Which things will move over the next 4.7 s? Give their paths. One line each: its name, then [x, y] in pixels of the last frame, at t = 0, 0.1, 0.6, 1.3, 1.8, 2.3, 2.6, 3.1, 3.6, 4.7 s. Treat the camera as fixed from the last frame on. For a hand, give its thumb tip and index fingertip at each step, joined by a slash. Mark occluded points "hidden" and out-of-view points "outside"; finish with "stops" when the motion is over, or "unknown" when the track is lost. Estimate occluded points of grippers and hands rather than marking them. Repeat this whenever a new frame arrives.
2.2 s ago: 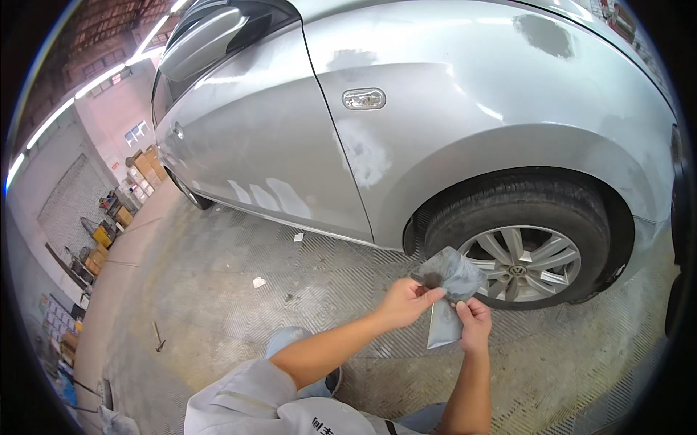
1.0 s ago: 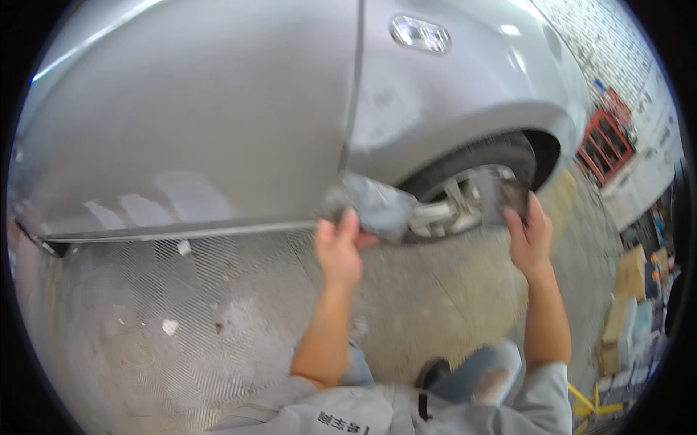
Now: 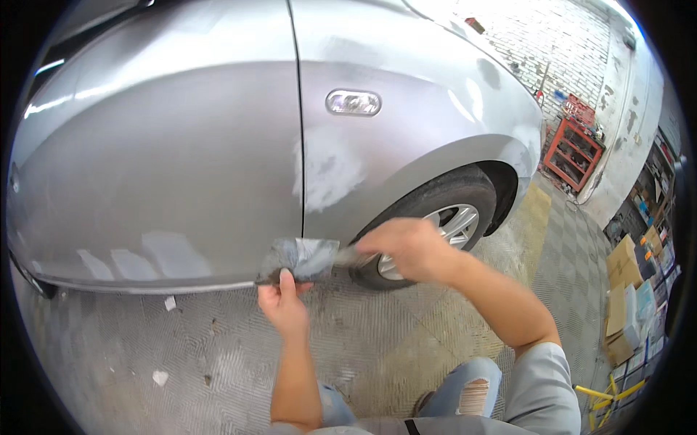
metal spreader with a mound of gray putty: [298, 261] [303, 263] [282, 322] [354, 275] [363, 274] [338, 273] [361, 292] [348, 272] [327, 320] [354, 334]
rectangular stained metal putty spreader: [353, 257] [391, 219] [446, 215] [403, 247] [417, 230] [422, 271] [409, 268] [404, 274] [362, 285] [360, 282]
left hand: [283, 271]/[283, 262] [289, 273]/[287, 258] [255, 297]/[265, 263] [330, 275]/[329, 260] [344, 272]/[346, 264] [317, 276]/[320, 259] [342, 294]/[340, 266] [327, 271]/[327, 257] [304, 276]/[335, 263] [339, 272]/[363, 259]
right hand: [390, 251]/[361, 244] [407, 226]/[396, 220] [461, 224]/[454, 201] [402, 261]/[395, 247] [421, 246]/[412, 235] [429, 256]/[416, 250] [419, 256]/[412, 256] [418, 282]/[410, 272] [374, 278]/[367, 266] [371, 278]/[363, 267]

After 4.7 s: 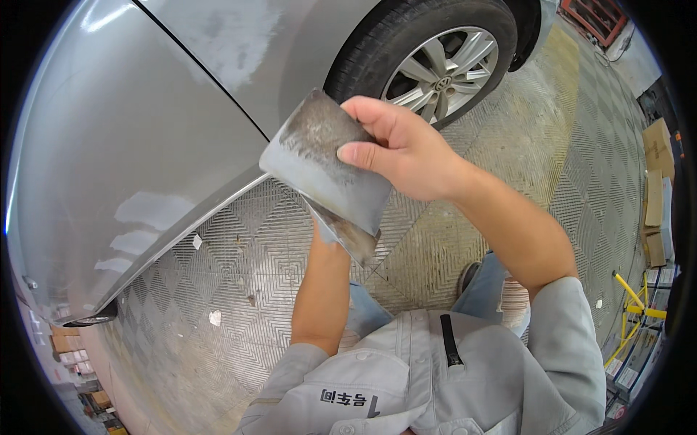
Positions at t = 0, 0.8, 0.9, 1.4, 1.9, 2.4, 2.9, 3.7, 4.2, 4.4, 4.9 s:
metal spreader with a mound of gray putty: [346, 229] [336, 222] [339, 222] [342, 230] [338, 241] [293, 211] [319, 218] [333, 217] [348, 220] [360, 223] [373, 220]
rectangular stained metal putty spreader: [326, 160] [305, 135] [310, 142] [325, 161] [330, 186] [354, 205] [351, 190] [356, 141] [383, 113] [382, 138] [409, 91]
left hand: [304, 151]/[333, 122] [301, 156]/[332, 130] [309, 145]/[327, 125] [316, 153]/[345, 125] [300, 144]/[330, 146] [275, 155]/[303, 171] [308, 146]/[338, 136] [316, 143]/[346, 131] [329, 182]/[356, 143] [347, 200]/[372, 165] [351, 210]/[372, 131]
right hand: [341, 150]/[326, 136] [325, 126]/[313, 111] [328, 136]/[315, 119] [341, 162]/[329, 141] [350, 186]/[333, 153] [365, 183]/[353, 170] [363, 173]/[353, 158] [370, 124]/[363, 110] [387, 93]/[371, 82] [379, 124]/[364, 109] [423, 73]/[421, 63]

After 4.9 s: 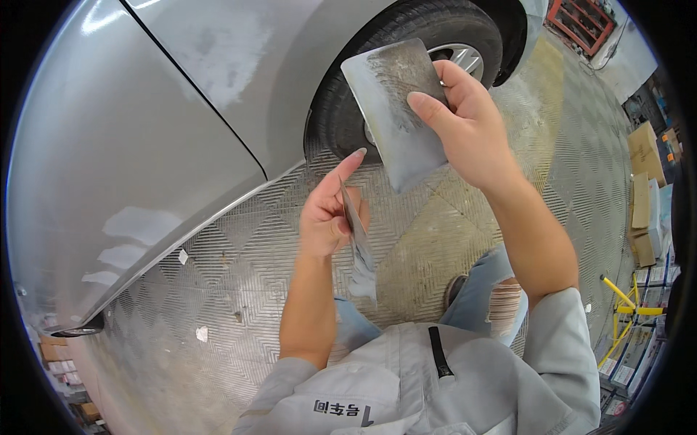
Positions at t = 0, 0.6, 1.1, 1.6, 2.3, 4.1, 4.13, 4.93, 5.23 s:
metal spreader with a mound of gray putty: [359, 239] [386, 255] [389, 252] [385, 255] [384, 260] [294, 255] [295, 254] [320, 166] [318, 158]
rectangular stained metal putty spreader: [395, 112] [392, 120] [387, 120] [379, 128] [383, 121] [292, 165] [291, 167] [403, 104] [381, 128]
left hand: [338, 230]/[359, 151] [366, 252]/[370, 165] [370, 253]/[371, 163] [367, 249]/[378, 171] [364, 258]/[380, 175] [280, 184]/[300, 174] [280, 184]/[301, 173] [296, 177]/[300, 154] [293, 164]/[290, 150]
right hand: [410, 94]/[408, 84] [406, 110]/[402, 90] [402, 110]/[402, 93] [397, 129]/[396, 104] [401, 121]/[401, 94] [300, 146]/[293, 135] [300, 150]/[292, 138] [421, 95]/[404, 73] [422, 128]/[403, 106]

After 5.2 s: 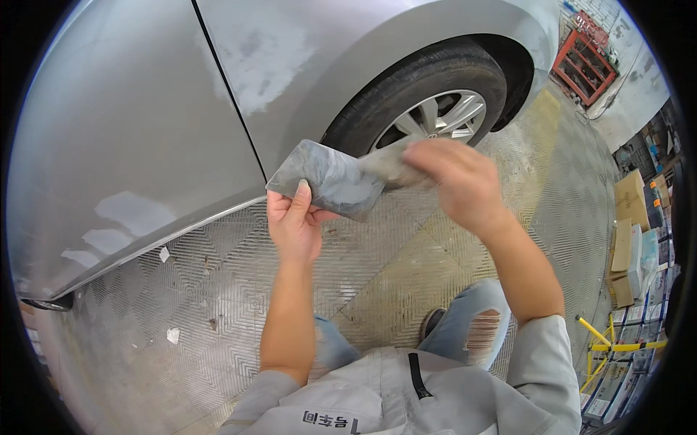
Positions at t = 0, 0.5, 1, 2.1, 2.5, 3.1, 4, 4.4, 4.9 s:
metal spreader with a mound of gray putty: [327, 181] [319, 180] [377, 239] [372, 245] [371, 248] [371, 246] [371, 251] stops
rectangular stained metal putty spreader: [394, 162] [367, 206] [324, 55] [288, 68] [312, 67] [282, 34] [276, 14] [301, 22] [334, 43]
left hand: [302, 182]/[300, 168] [297, 188]/[292, 179] [378, 235]/[379, 228] [374, 241]/[377, 229] [373, 242]/[375, 230] [373, 243]/[372, 231] [374, 246]/[372, 237] [370, 248]/[374, 239] [368, 249]/[373, 239]
right hand: [431, 167]/[418, 145] [397, 202]/[368, 197] [361, 80]/[318, 67] [331, 91]/[291, 88] [346, 89]/[309, 86] [329, 49]/[283, 54] [326, 25]/[279, 34] [347, 36]/[297, 41] [366, 62]/[319, 58]

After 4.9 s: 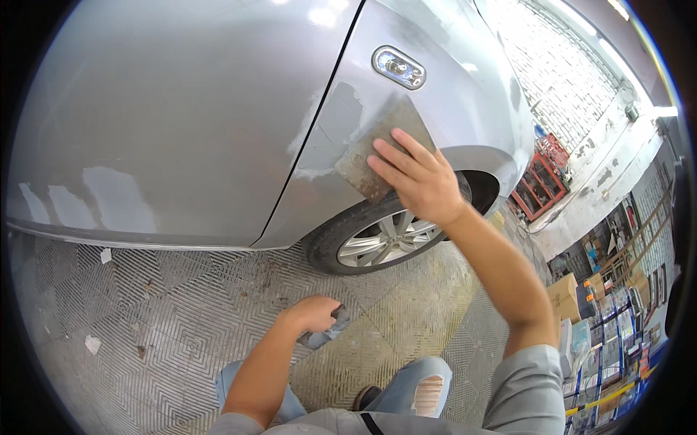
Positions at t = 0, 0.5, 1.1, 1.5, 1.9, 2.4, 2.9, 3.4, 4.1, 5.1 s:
metal spreader with a mound of gray putty: [329, 326] [325, 328] [325, 329] [323, 330] [321, 333] [331, 306] [327, 259] [310, 249] [327, 306] [324, 314]
rectangular stained metal putty spreader: [386, 149] [371, 119] [367, 117] [369, 122] [352, 182] [355, 185] [367, 237] [359, 250] [367, 131] [355, 184]
left hand: [328, 321]/[332, 314] [327, 324]/[330, 317] [326, 325]/[328, 317] [325, 326]/[327, 318] [323, 326]/[328, 315] [328, 300]/[327, 291] [307, 253]/[302, 241] [299, 248]/[300, 240] [329, 302]/[327, 295] [328, 311]/[328, 302]
right hand: [399, 173]/[372, 156] [370, 147]/[367, 112] [368, 144]/[364, 114] [375, 153]/[368, 123] [362, 191]/[345, 172] [370, 200]/[353, 179] [382, 260]/[373, 255] [386, 265]/[363, 255] [375, 160]/[363, 131] [368, 196]/[344, 182]

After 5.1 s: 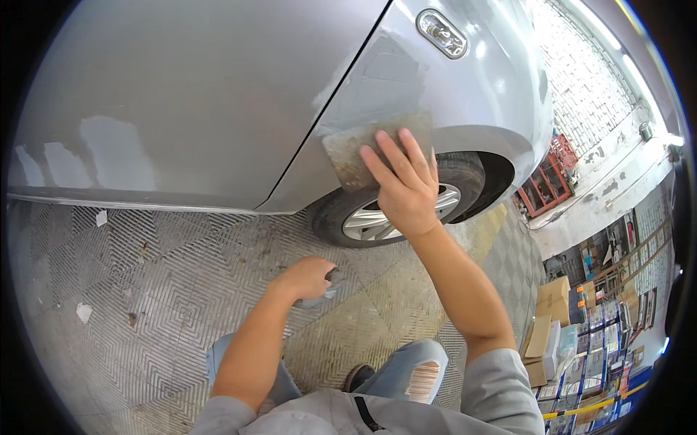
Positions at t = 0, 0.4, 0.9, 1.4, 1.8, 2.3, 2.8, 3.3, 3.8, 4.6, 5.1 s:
metal spreader with a mound of gray putty: [326, 287] [325, 288] [334, 222] [329, 220] [335, 236] [347, 232] [332, 224] [313, 216] [308, 217] [253, 203] [285, 208]
rectangular stained metal putty spreader: [377, 151] [374, 143] [436, 172] [394, 224] [405, 268] [396, 227] [426, 112] [440, 73] [403, 63] [353, 149] [375, 170]
left hand: [330, 284]/[331, 274] [329, 286]/[329, 276] [316, 218]/[320, 208] [299, 214]/[303, 203] [316, 234]/[317, 218] [322, 224]/[324, 212] [308, 218]/[312, 208] [285, 213]/[291, 198] [278, 213]/[285, 197] [221, 209]/[225, 185] [253, 207]/[259, 192]
right hand: [389, 165]/[366, 147] [386, 163]/[364, 147] [439, 182]/[434, 161] [413, 235]/[403, 221] [404, 251]/[390, 254] [410, 248]/[400, 239] [465, 135]/[439, 109] [461, 106]/[456, 78] [427, 98]/[410, 61] [353, 171]/[338, 140] [368, 186]/[363, 161]

